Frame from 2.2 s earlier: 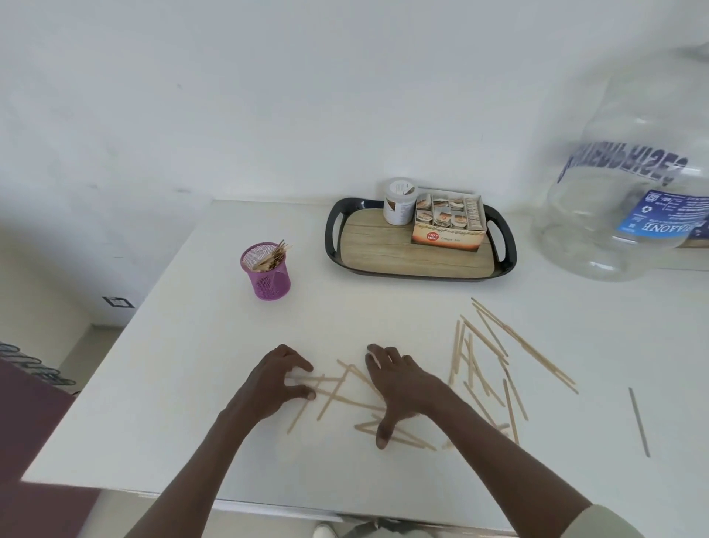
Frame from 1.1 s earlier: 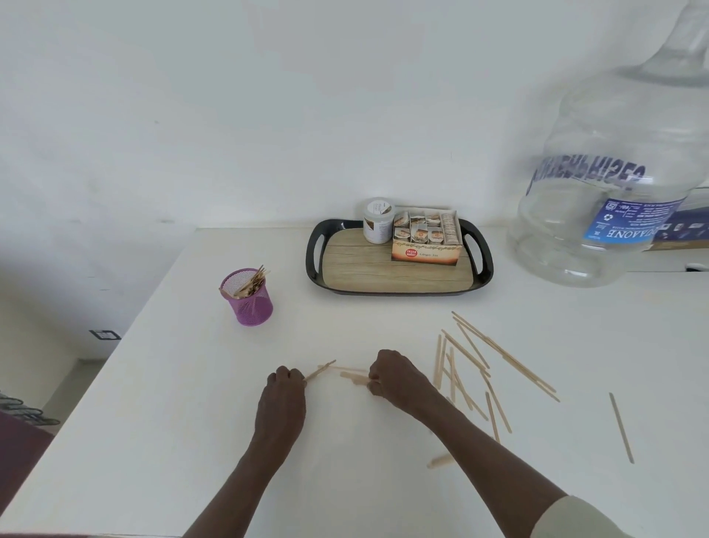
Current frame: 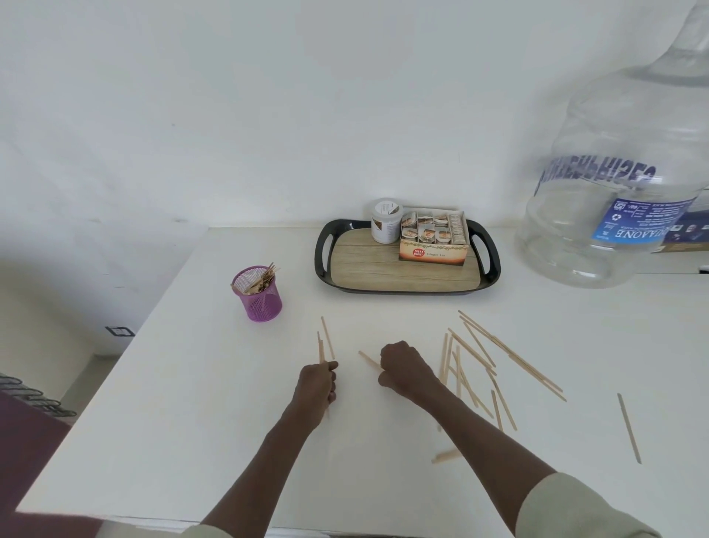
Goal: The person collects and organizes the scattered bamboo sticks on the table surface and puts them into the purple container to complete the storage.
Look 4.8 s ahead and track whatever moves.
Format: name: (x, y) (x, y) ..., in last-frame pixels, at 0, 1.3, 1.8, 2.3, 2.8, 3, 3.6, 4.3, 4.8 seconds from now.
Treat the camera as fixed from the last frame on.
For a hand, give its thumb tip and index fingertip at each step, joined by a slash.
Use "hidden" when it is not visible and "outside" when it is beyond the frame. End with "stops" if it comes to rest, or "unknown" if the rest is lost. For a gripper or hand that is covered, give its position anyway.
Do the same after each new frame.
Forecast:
bunch of bamboo sticks: (323, 361) (373, 305) (374, 303) (337, 312) (312, 314) (300, 300) (247, 275) hidden hidden
single bamboo stick: (328, 337) (328, 339) (328, 339) (328, 339) (328, 339) (328, 339) (328, 339) (328, 339) (343, 336)
left hand: (324, 372)/(338, 370) (398, 288)/(395, 321) (403, 294)/(397, 320) (357, 313)/(348, 329) (321, 323)/(321, 332) (316, 322)/(307, 323) (300, 351)/(295, 340) (322, 326)/(311, 325) (325, 341)/(329, 341)
right hand: (393, 379)/(396, 374) (394, 306)/(372, 307) (397, 291)/(371, 302) (344, 289)/(346, 286) (316, 303)/(307, 308) (307, 271)/(301, 275) (256, 264)/(258, 272) (318, 263)/(329, 277) (460, 305)/(462, 320)

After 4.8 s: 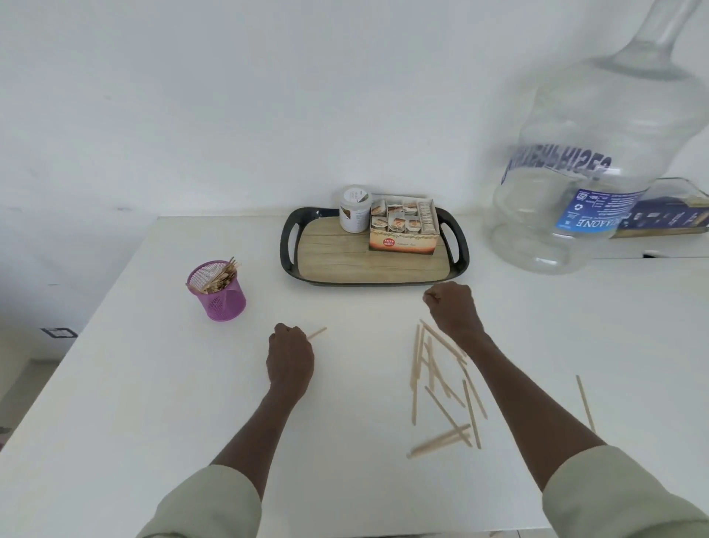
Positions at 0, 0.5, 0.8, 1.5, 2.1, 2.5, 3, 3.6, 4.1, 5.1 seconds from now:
bunch of bamboo sticks: (438, 357) (442, 345) (450, 352) (462, 352) (445, 339) (446, 338) (441, 331) (430, 322) (394, 296) (400, 281)
single bamboo stick: (315, 334) (355, 342) (410, 350) hidden hidden hidden hidden hidden hidden hidden
single bamboo stick: (585, 403) (585, 403) (585, 403) (552, 383) hidden hidden hidden hidden hidden hidden
left hand: (295, 340)/(299, 339) (338, 357)/(344, 345) (404, 356)/(391, 353) (416, 363)/(417, 368) (420, 363)/(415, 371) (408, 351)/(408, 355) (421, 344)/(435, 344) (432, 329)/(446, 320) (393, 293)/(415, 299) (418, 256)/(419, 298)
right hand: (434, 298)/(436, 313) (486, 338)/(485, 336) (500, 346)/(500, 342) (568, 377)/(564, 373) (466, 357)/(473, 352) (485, 360)/(485, 361) (480, 351)/(481, 350) (430, 319)/(433, 325) (409, 309)/(400, 302) (426, 287)/(397, 283)

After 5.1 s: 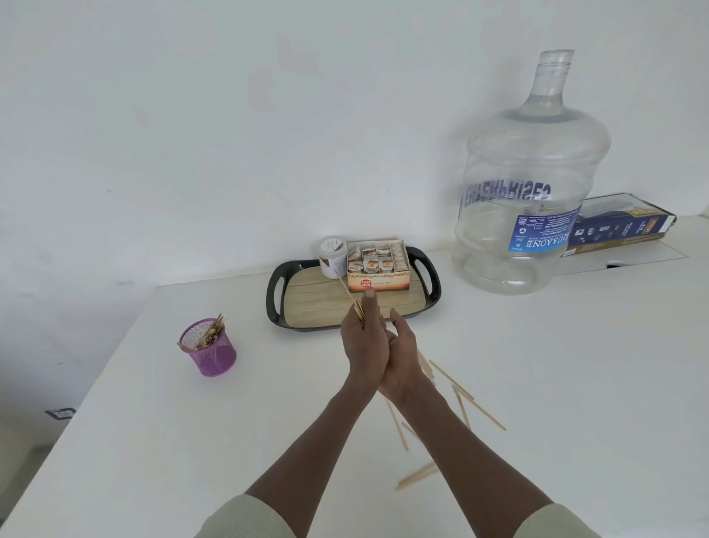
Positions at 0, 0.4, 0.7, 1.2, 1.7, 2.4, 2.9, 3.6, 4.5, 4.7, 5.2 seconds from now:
bunch of bamboo sticks: (361, 314) (364, 310) (365, 312) (343, 329) (312, 349) (223, 330) (192, 326) (187, 328) hidden hidden hidden
bunch of bamboo sticks: (452, 405) (452, 405) (452, 405) (452, 405) (452, 405) (452, 405) (452, 405) (452, 405) (452, 405) (452, 405) (479, 377)
left hand: (369, 289)/(376, 326) (378, 291)/(383, 310) (389, 299)/(385, 320) (363, 334)/(371, 339) (321, 356)/(325, 367) (274, 383)/(263, 377) (274, 400)/(264, 386) (274, 399)/(264, 386) (417, 428)/(382, 377) (430, 484)/(412, 388) (399, 397)/(378, 375)
right hand: (390, 317)/(360, 316) (383, 309)/(357, 306) (378, 308)/(353, 308) (365, 306)/(345, 320) (313, 348)/(304, 352) (234, 307)/(229, 310) (205, 311)/(208, 318) (215, 305)/(208, 317) (431, 360)/(441, 353) (452, 404)/(469, 377) (447, 395)/(456, 384)

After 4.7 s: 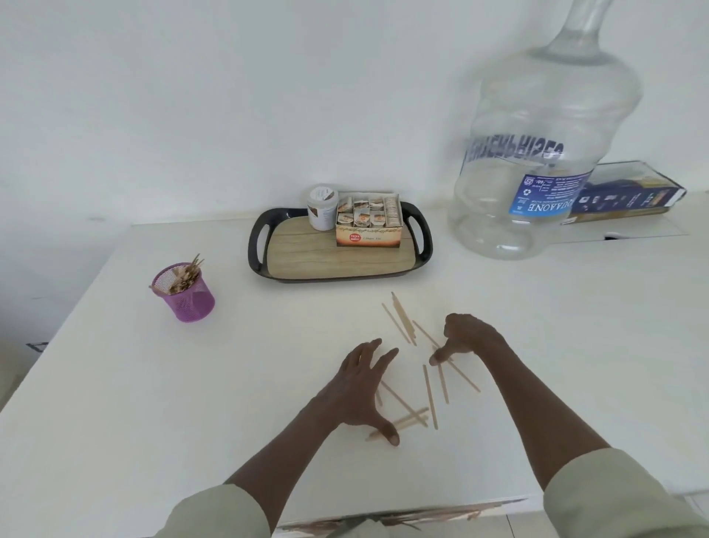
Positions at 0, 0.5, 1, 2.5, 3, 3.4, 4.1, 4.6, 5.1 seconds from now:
bunch of bamboo sticks: (419, 372) (412, 345) (428, 346) (403, 321) (400, 320) (371, 317) (353, 269) (350, 278) (302, 305)
left hand: (402, 438)/(393, 346) (379, 354)/(360, 332) (381, 352)/(370, 346) (368, 332)/(373, 333) (367, 299)/(378, 319) (370, 299)/(389, 306) (353, 253)/(369, 282) (372, 263)/(360, 300) (322, 281)/(321, 302)
right hand: (432, 364)/(452, 339) (427, 356)/(438, 346) (441, 368)/(448, 353) (409, 330)/(418, 325) (402, 318)/(414, 320) (382, 315)/(386, 319) (385, 294)/(354, 301) (377, 287)/(342, 284) (370, 310)/(372, 312)

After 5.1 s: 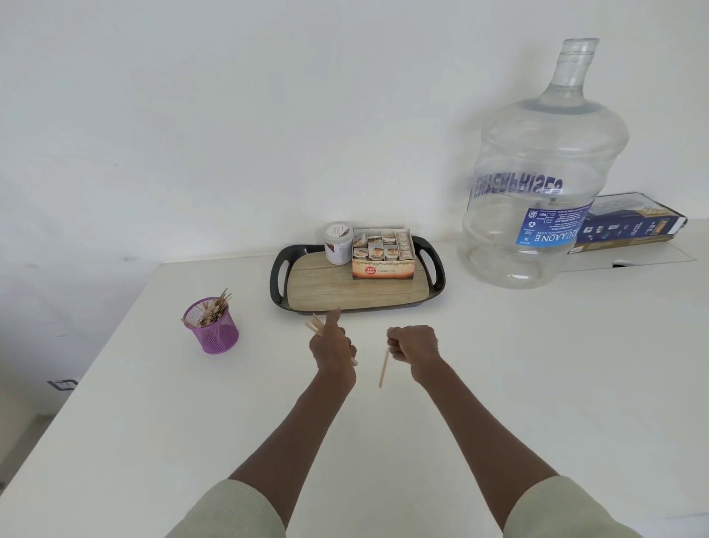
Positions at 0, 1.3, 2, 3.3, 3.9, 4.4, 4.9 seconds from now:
bunch of bamboo sticks: (325, 334) (339, 342) (346, 305) (274, 335) (190, 298) (192, 312) hidden
left hand: (343, 311)/(342, 331) (325, 321)/(343, 329) (370, 295)/(363, 323) (294, 352)/(285, 356) (274, 376)/(254, 362) stops
right hand: (388, 338)/(391, 340) (340, 351)/(348, 361) (369, 302)/(334, 306) (285, 303)/(277, 310) (208, 282)/(207, 283) (199, 292)/(209, 302) (227, 320)/(256, 294)

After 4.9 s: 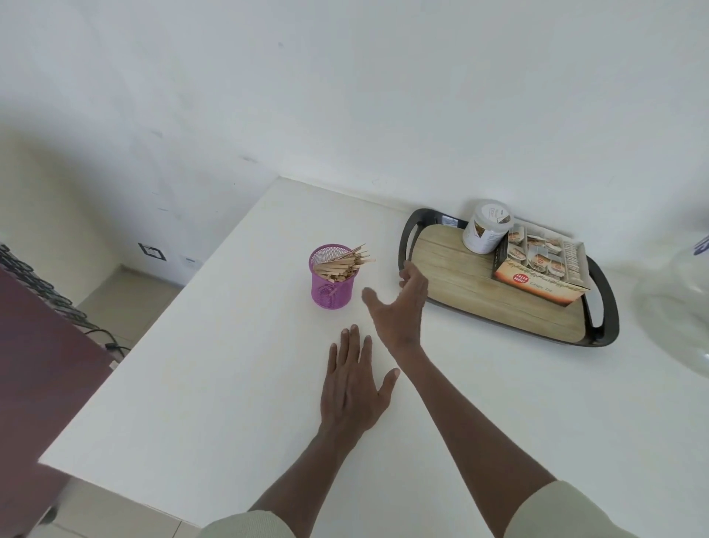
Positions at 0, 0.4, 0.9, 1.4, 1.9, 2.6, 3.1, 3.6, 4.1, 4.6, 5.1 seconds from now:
purple mesh cup: (332, 277) (332, 276) (341, 283) (468, 353) (529, 395) (525, 385) (536, 373) (531, 374) (517, 371) (517, 374) (531, 375)
left hand: (394, 367)/(365, 333) (391, 370)/(364, 330) (389, 373)/(364, 328) (405, 379)/(393, 342) (440, 384)/(408, 349) stops
right hand: (364, 290)/(400, 267) (320, 298)/(357, 262) (326, 292)/(354, 273) (451, 368)/(485, 337) (511, 409)/(548, 378) (510, 401)/(544, 366) (522, 399)/(550, 357) (515, 400)/(547, 354) (508, 397)/(540, 349) (509, 397)/(545, 352) (517, 397)/(553, 355)

